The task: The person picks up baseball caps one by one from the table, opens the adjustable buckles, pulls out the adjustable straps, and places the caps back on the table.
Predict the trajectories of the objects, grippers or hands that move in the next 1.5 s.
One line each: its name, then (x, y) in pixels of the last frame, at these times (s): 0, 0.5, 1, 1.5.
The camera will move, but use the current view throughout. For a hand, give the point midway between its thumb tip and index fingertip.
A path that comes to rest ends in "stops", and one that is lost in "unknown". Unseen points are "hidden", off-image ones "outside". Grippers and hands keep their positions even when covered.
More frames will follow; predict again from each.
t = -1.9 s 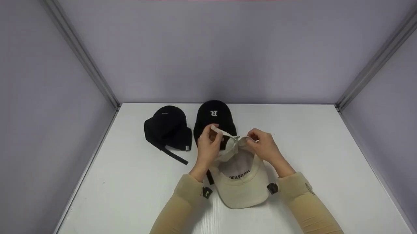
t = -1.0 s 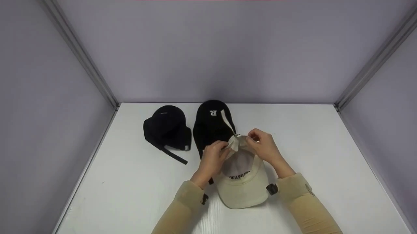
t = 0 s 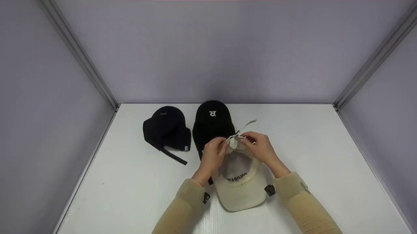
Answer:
right hand: (239, 138) (244, 134) (250, 131) (255, 130)

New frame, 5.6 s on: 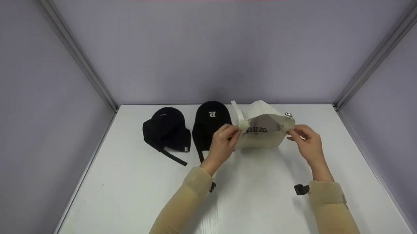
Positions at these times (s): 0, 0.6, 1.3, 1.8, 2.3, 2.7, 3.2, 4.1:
cream baseball cap: (262, 126) (266, 134) (261, 138) (259, 137) (258, 137) (257, 132) (258, 126) (258, 126)
left hand: (240, 131) (244, 146) (242, 149) (243, 154) (249, 168) (247, 165) (249, 156) (240, 153)
right hand: (289, 130) (295, 148) (287, 146) (284, 143) (271, 144) (263, 142) (263, 135) (267, 140)

